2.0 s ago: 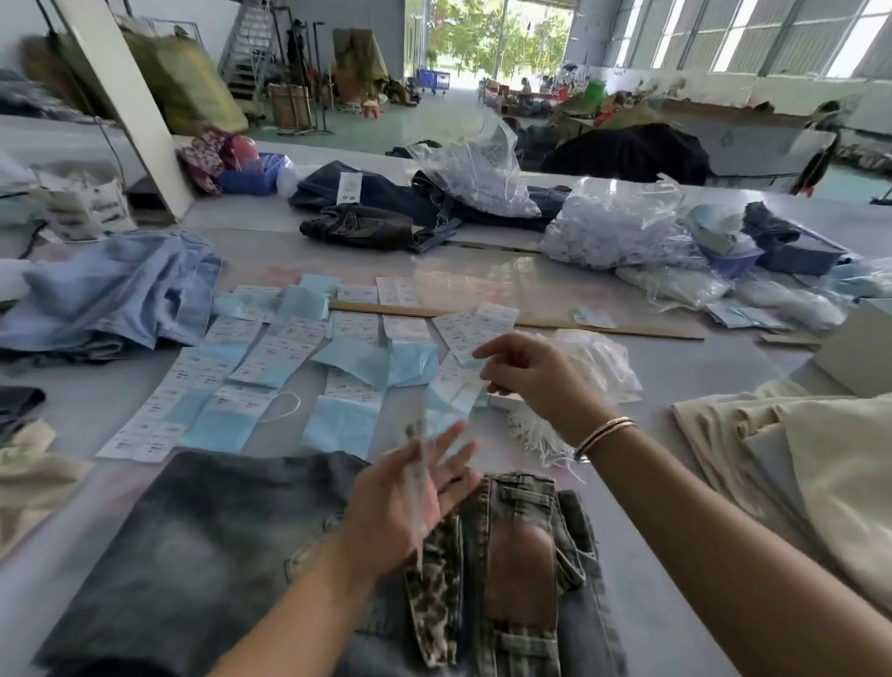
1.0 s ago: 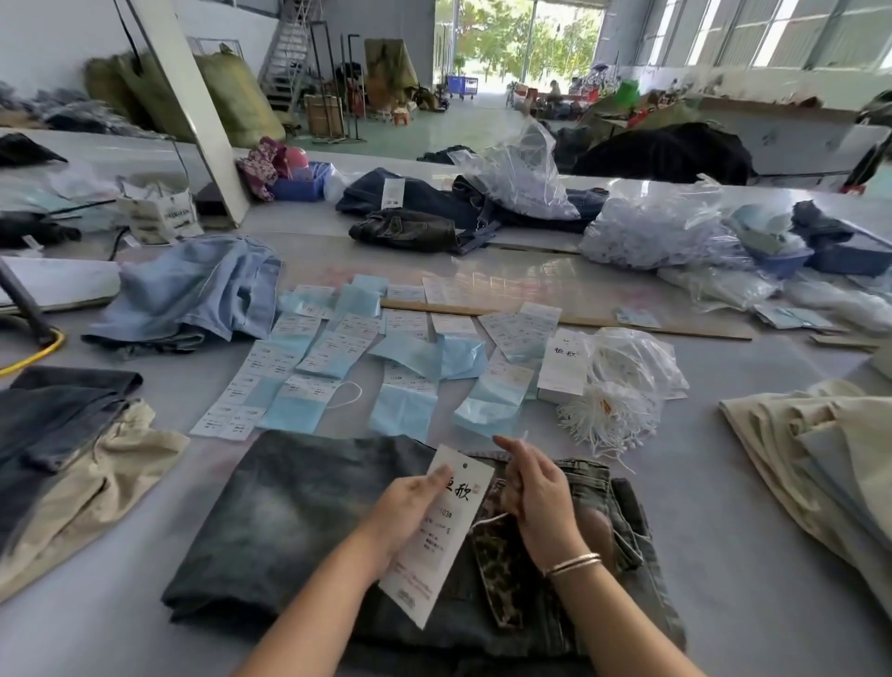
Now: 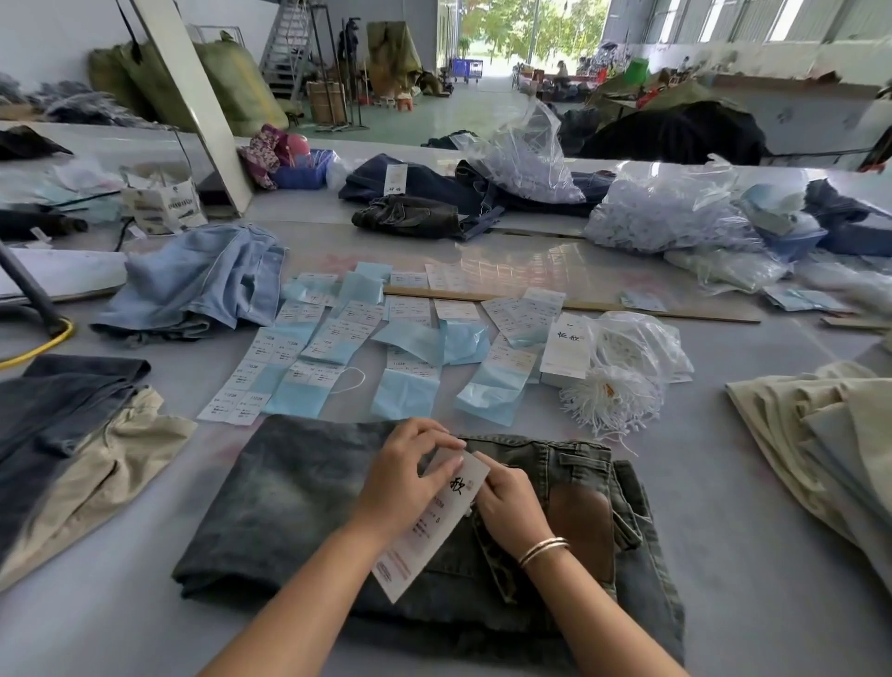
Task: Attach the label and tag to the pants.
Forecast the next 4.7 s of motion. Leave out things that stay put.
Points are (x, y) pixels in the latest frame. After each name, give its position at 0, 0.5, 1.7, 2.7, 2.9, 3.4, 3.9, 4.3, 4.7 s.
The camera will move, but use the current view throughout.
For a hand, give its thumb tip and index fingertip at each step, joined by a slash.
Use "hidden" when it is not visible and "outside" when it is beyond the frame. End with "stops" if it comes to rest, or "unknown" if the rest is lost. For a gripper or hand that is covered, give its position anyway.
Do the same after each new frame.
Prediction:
dark gray washed jeans: (418, 537) (418, 537) (418, 537) (417, 518) (413, 522) stops
white paper hang tag: (432, 522) (419, 512) (530, 516) (522, 512) (524, 510) (537, 508) (555, 487) (559, 522) (573, 546)
white tag string: (471, 508) (465, 457) (594, 493) (585, 443) (586, 452) (608, 475) (618, 458) (627, 478) (627, 502)
left hand: (461, 457)/(462, 444) (425, 429)/(427, 437) (587, 454)/(581, 436) (570, 443)/(577, 436) (573, 452)/(576, 447) (547, 425)/(555, 434) (582, 420)/(593, 428) (608, 459)/(619, 456) (611, 471)/(615, 463)
right hand: (464, 470)/(459, 484) (481, 465)/(468, 440) (596, 469)/(592, 469) (586, 450)/(578, 449) (585, 454)/(578, 452) (610, 489)/(601, 470) (634, 498)/(631, 451) (637, 477)/(636, 456) (657, 478)/(655, 451)

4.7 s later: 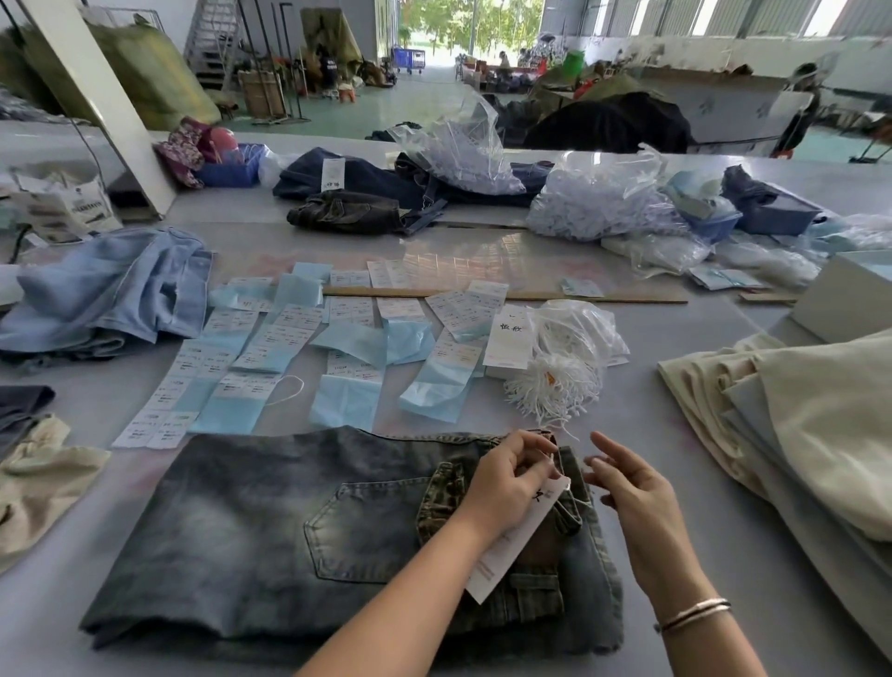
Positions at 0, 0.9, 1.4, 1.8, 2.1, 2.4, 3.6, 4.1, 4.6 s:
white paper hang tag: (517, 537) (519, 537) (516, 539) (515, 539) (516, 539) (517, 540) (512, 543) (480, 532) (440, 526)
white tag string: (566, 489) (558, 477) (550, 467) (557, 485) (553, 476) (555, 480) hidden hidden (511, 459)
left hand: (550, 460)/(554, 452) (537, 469)/(552, 454) (537, 468)/(549, 440) (536, 469)/(549, 440) (536, 469)/(548, 442) (537, 468)/(545, 445) (532, 470)/(544, 447) (513, 455)/(524, 425) (427, 468)/(435, 452)
right hand: (592, 462)/(589, 436) (567, 485)/(563, 484) (553, 468)/(543, 460) (553, 472)/(541, 465) (554, 471)/(543, 466) (552, 471)/(542, 464) (541, 473)/(530, 464) (566, 467)/(556, 452) (496, 467)/(492, 468)

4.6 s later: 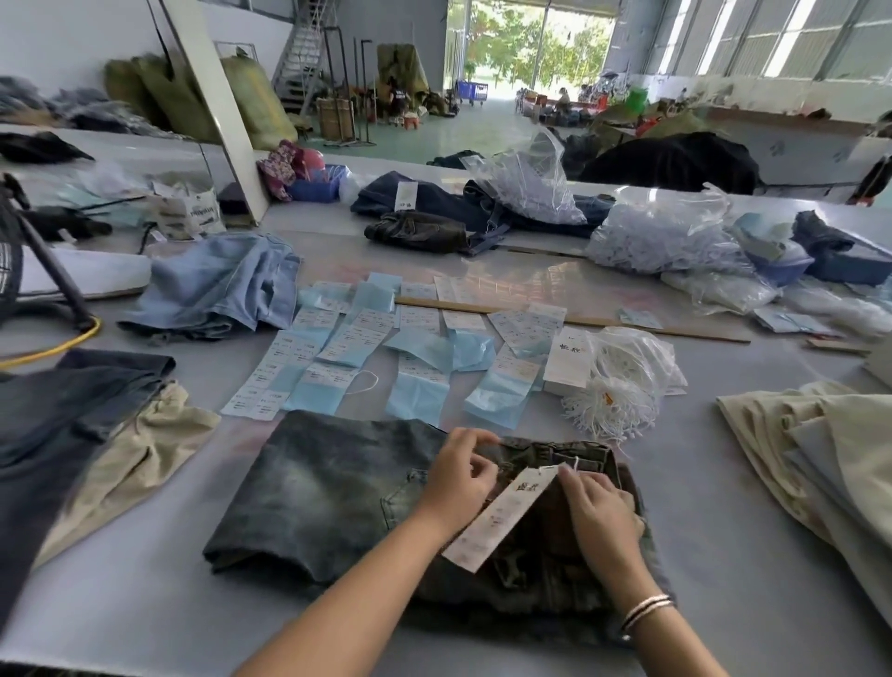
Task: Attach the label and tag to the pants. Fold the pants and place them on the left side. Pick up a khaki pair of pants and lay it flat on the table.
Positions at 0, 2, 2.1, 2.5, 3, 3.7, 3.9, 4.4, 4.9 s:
khaki pants with black cuffs: (132, 458) (181, 425) (177, 426) (165, 429) (197, 293) (417, 486) (408, 482) (392, 488) (384, 487)
left hand: (494, 463)/(504, 448) (142, 437)/(128, 415) unknown

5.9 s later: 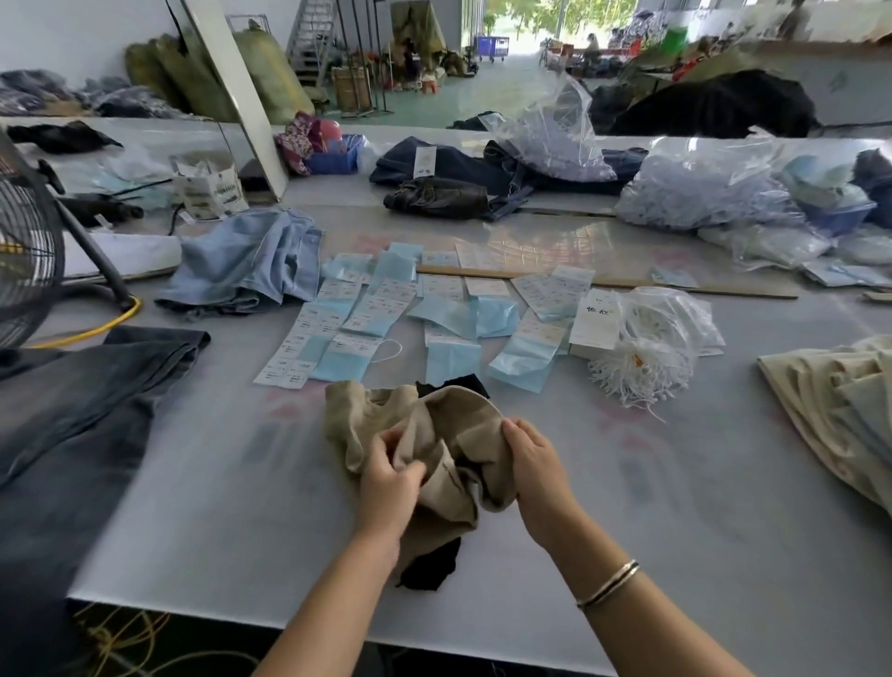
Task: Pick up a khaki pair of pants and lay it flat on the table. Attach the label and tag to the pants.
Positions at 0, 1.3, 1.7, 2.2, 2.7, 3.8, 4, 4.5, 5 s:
khaki pants with black cuffs: (422, 468) (490, 487) (478, 461) (465, 475) (465, 478) (473, 435) (495, 374) (484, 481) (506, 480)
left hand: (421, 461)/(417, 435) (398, 418)/(398, 406) (617, 490)/(582, 480) (552, 456)/(554, 467) (528, 465)/(543, 461) (509, 254)/(521, 292) (468, 307)/(490, 278) (464, 419)/(463, 399) (503, 471)/(488, 444)
right hand: (502, 421)/(487, 436) (562, 394)/(540, 379) (556, 381)/(551, 340) (554, 432)/(555, 364) (574, 457)/(532, 405) (474, 296)/(481, 245) (543, 302)/(523, 229) (540, 419)/(538, 422) (606, 331)/(603, 334)

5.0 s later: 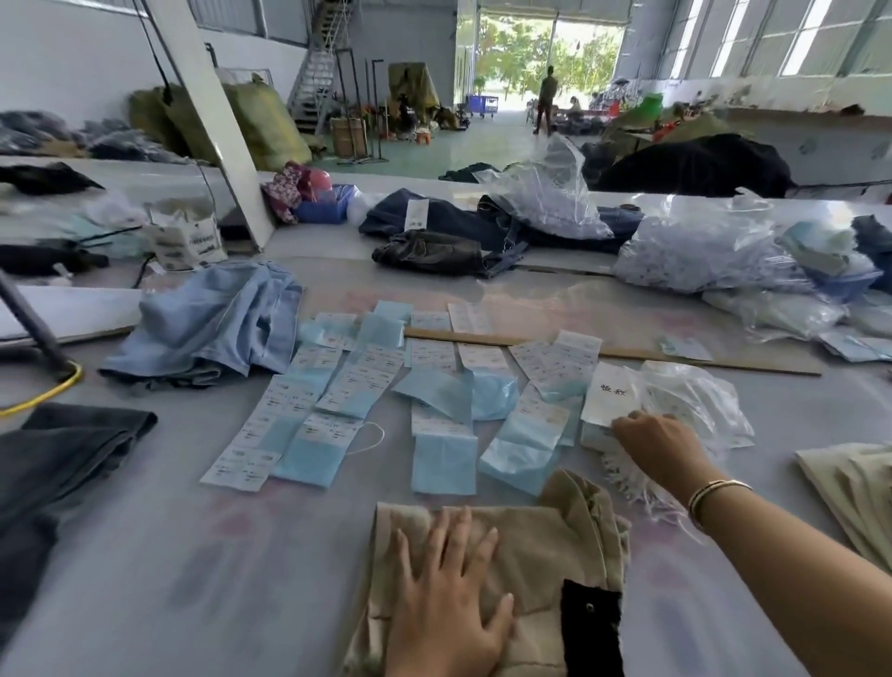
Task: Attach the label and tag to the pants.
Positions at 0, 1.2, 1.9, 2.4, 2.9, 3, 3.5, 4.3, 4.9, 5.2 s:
white paper hang tag: (612, 395) (356, 500) (361, 503) (362, 499) (367, 500) (366, 501) (355, 466) (469, 567) (461, 565) (512, 573)
small white sticker label: hidden hidden hidden (355, 390) (362, 396) (367, 376) (481, 466) (470, 574) (464, 574) (515, 582)
left hand: (507, 623)/(487, 572) (350, 465)/(353, 469) (369, 500)/(358, 464) (363, 488)/(357, 440) (363, 472)/(369, 449) (363, 471)/(365, 455) (352, 434)/(378, 439) (447, 515)/(498, 535) (470, 533)/(492, 538) (522, 532)/(511, 531)
right hand: (623, 423)/(619, 423) (378, 551)/(372, 542) (340, 394)/(344, 402) (334, 413)/(348, 419) (333, 402)/(342, 401) (378, 355)/(379, 360) (503, 482)/(486, 474) (471, 586)/(468, 570) outside/(471, 643) (696, 447)/(690, 441)

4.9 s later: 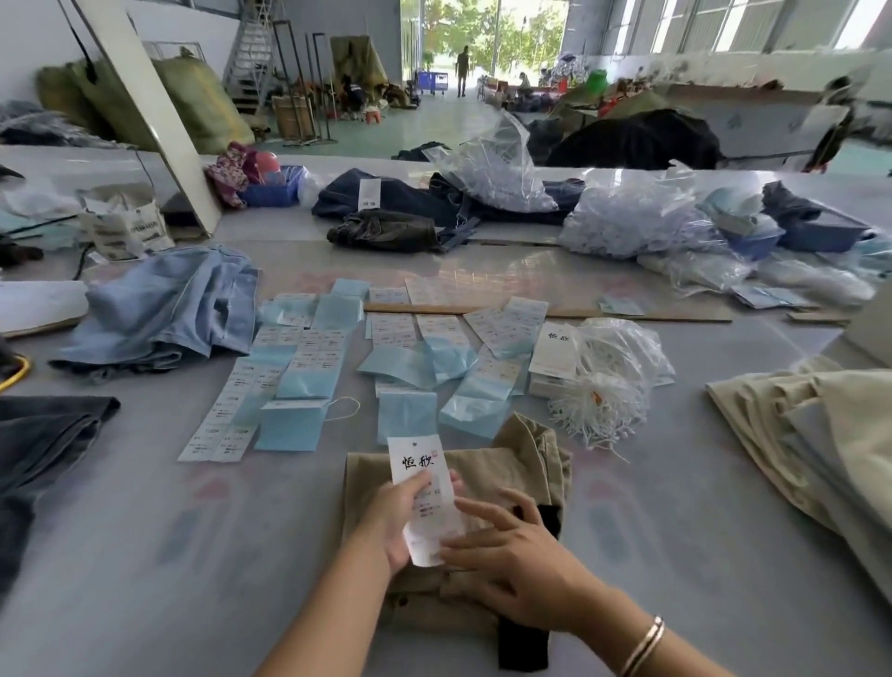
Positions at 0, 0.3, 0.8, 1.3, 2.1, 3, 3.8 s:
white paper hang tag: (426, 500) (470, 500) (473, 503) (594, 464) (572, 448) (448, 534) (461, 551)
small white sticker label: (429, 507) (473, 506) (476, 506) (511, 488) (570, 456) (448, 538) (460, 553)
white tag string: hidden hidden (617, 366) (609, 372) (593, 336) (482, 528) hidden
left hand: (432, 472)/(452, 475) (477, 464)/(468, 466) (478, 467)/(464, 466) (614, 426)/(603, 425) (589, 413)/(590, 427) (456, 490)/(477, 491) (475, 477)/(489, 517)
right hand: (456, 578)/(436, 555) (621, 383)/(618, 380) (620, 358)/(621, 374) (604, 354)/(601, 359) (588, 315)/(588, 319) (449, 482)/(433, 496) (463, 488)/(453, 501)

